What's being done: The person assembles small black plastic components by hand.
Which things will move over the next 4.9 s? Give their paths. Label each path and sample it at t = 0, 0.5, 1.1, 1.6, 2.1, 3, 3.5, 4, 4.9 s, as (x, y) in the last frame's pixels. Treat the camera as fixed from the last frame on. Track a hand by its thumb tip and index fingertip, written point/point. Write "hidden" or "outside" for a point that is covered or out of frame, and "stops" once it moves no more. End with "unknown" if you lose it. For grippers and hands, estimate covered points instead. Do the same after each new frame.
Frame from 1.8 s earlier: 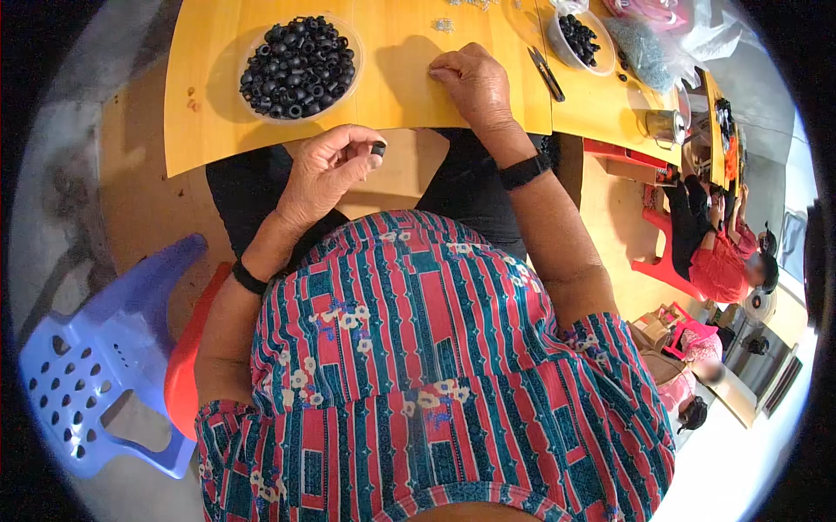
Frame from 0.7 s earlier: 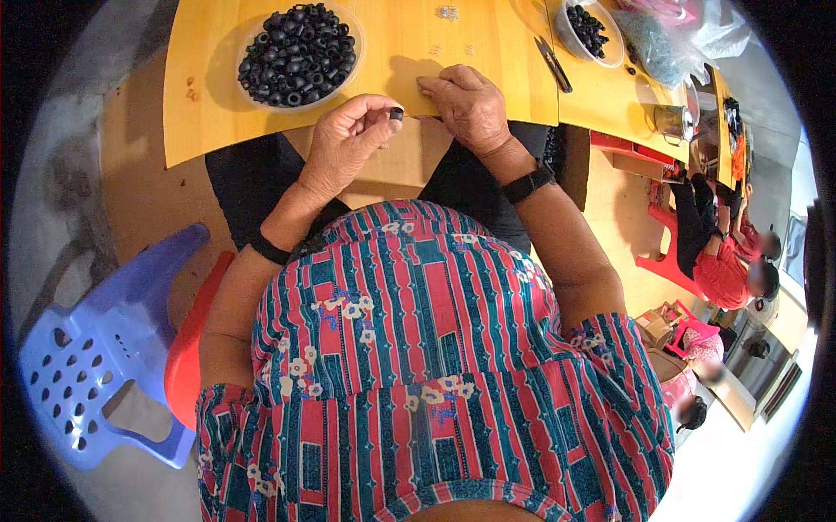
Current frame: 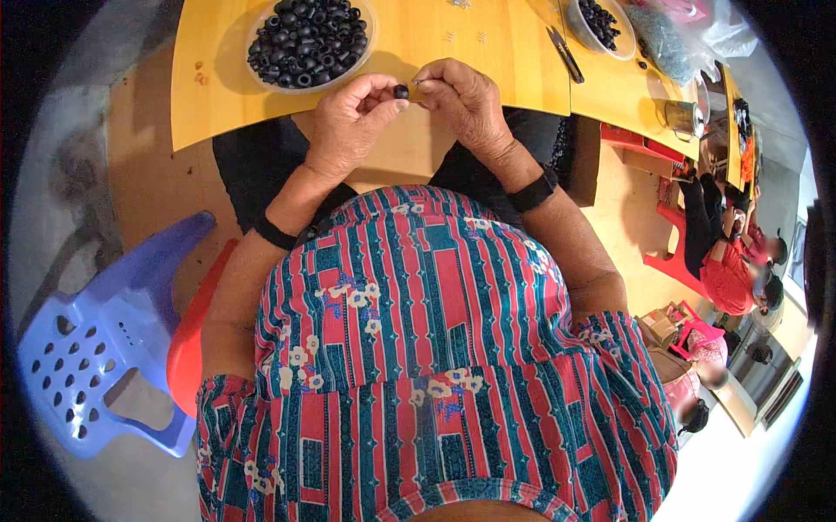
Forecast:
black plastic round housing: (401, 91) (405, 101) (411, 105) (409, 101) (399, 116) (361, 131) (364, 131) (367, 124) (390, 102)
small black plastic plunger: hidden hidden hidden hidden hidden hidden hidden (360, 33) (426, 77)
left hand: (403, 104)/(400, 91) (403, 111)/(397, 94) (411, 117)/(407, 100) (411, 114)/(408, 94) (380, 115)/(396, 98) (349, 133)/(358, 123) (351, 134)/(361, 123) (355, 126)/(362, 116) (371, 103)/(386, 93)
right hand: (426, 85)/(426, 81) (422, 99)/(423, 91) (419, 106)/(424, 100) (415, 105)/(414, 118) (399, 131)/(401, 109) (377, 47)/(368, 39) (368, 51)/(371, 42) (362, 42)/(359, 31) (438, 76)/(425, 71)

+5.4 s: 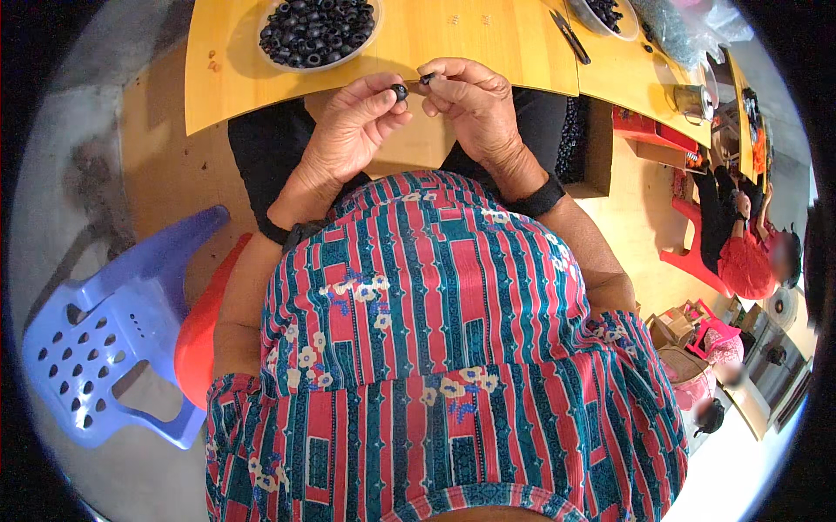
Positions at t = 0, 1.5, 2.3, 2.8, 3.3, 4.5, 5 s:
black plastic round housing: (398, 91) (411, 91) (410, 96) (405, 95) (405, 94) (407, 98) (414, 99)
small black plastic plunger: (427, 78) (423, 88) (418, 95) (414, 94) (412, 94) (416, 98) (423, 98)
left hand: (382, 94)/(396, 82) (396, 92)/(406, 82) (398, 98)/(404, 86) (394, 98)/(401, 85) (397, 98)/(402, 85) (402, 100)/(401, 78) (408, 106)/(410, 85)
right hand: (436, 83)/(427, 73) (433, 89)/(423, 78) (429, 96)/(420, 87) (424, 94)/(415, 86) (421, 95)/(413, 90) (432, 94)/(418, 91) (435, 94)/(414, 80)

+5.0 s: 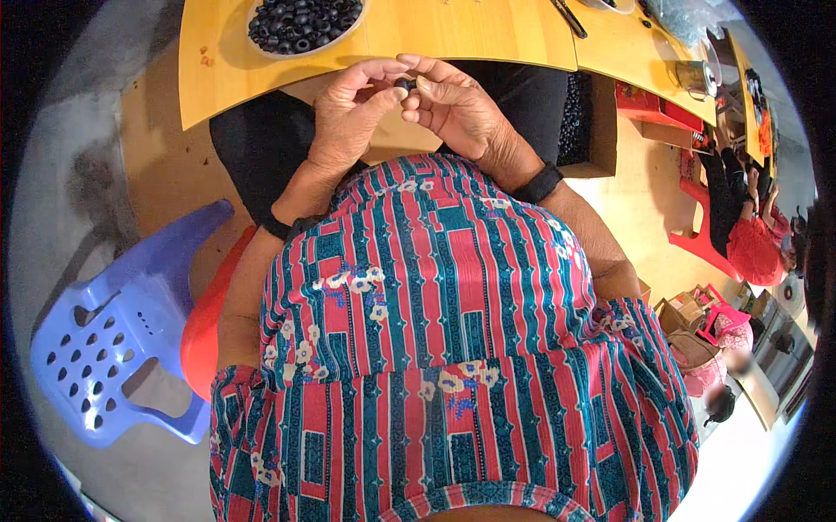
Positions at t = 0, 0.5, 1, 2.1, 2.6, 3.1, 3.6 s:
right hand: (424, 79)/(401, 66) (421, 81)/(402, 72) (417, 79)/(404, 77) (417, 86)/(409, 80) (417, 90)/(414, 84) (422, 91)/(416, 82) (416, 85)/(409, 80)

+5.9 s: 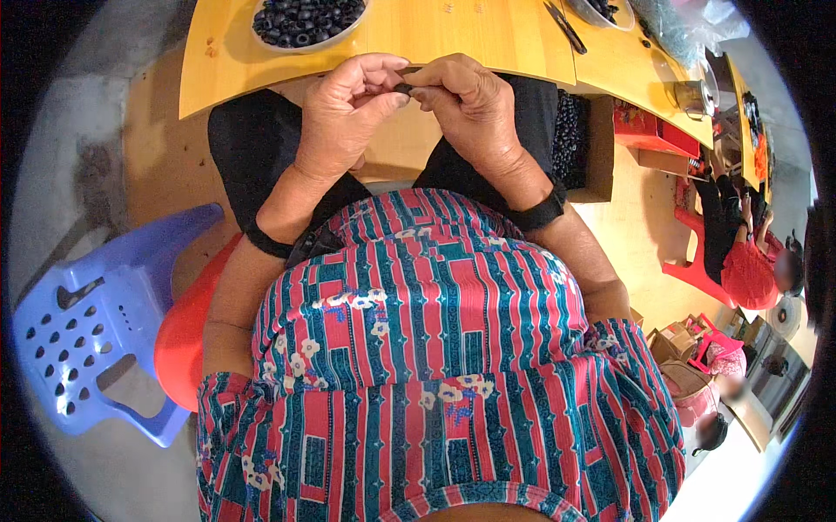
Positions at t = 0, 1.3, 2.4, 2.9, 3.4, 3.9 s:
right hand: (420, 94)/(415, 81) (433, 81)/(415, 106) (427, 83)/(414, 78) (437, 77)/(419, 75) stops

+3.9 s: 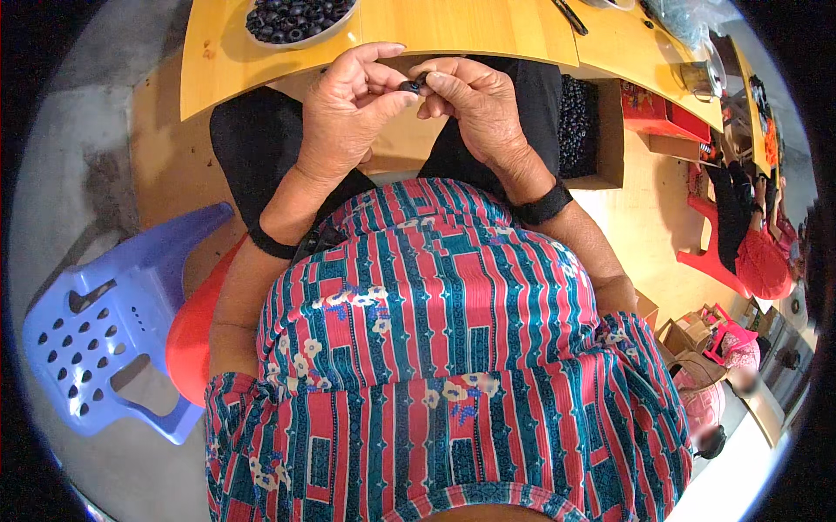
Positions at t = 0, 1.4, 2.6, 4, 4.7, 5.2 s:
left hand: (407, 98)/(401, 51) (400, 94)/(398, 55) (399, 95)/(399, 57) (407, 98)/(408, 71) (411, 105)/(398, 51) (409, 105)/(398, 57)
right hand: (432, 77)/(415, 74) (416, 85)/(410, 77) (418, 86)/(414, 81) (416, 86)/(411, 107) (417, 85)/(410, 89) (420, 88)/(412, 89)

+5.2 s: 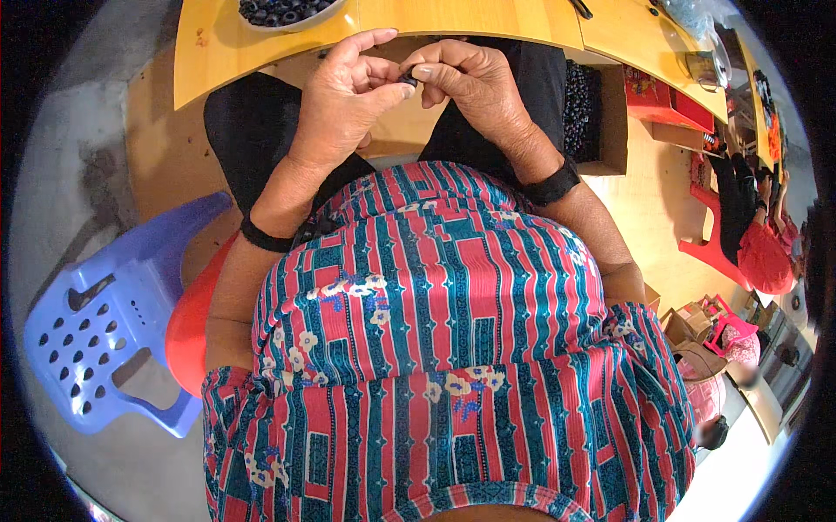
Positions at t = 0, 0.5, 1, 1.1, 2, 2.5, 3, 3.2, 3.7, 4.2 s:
left hand: (406, 88)/(394, 39) (406, 90)/(396, 43) (398, 88)/(392, 46) (397, 87)/(391, 45) (396, 84)/(391, 42) (396, 78)/(391, 38) (395, 76)/(392, 43) (402, 77)/(399, 40) (401, 80)/(400, 46) (389, 72)/(390, 48)
right hand: (417, 70)/(409, 71) (417, 72)/(409, 72) (420, 66)/(409, 71) (420, 64)/(408, 69) (420, 63)/(409, 65) (412, 67)/(413, 59) (420, 72)/(417, 65) (421, 69)/(420, 63) (416, 75)/(419, 69) (404, 86)/(406, 57)

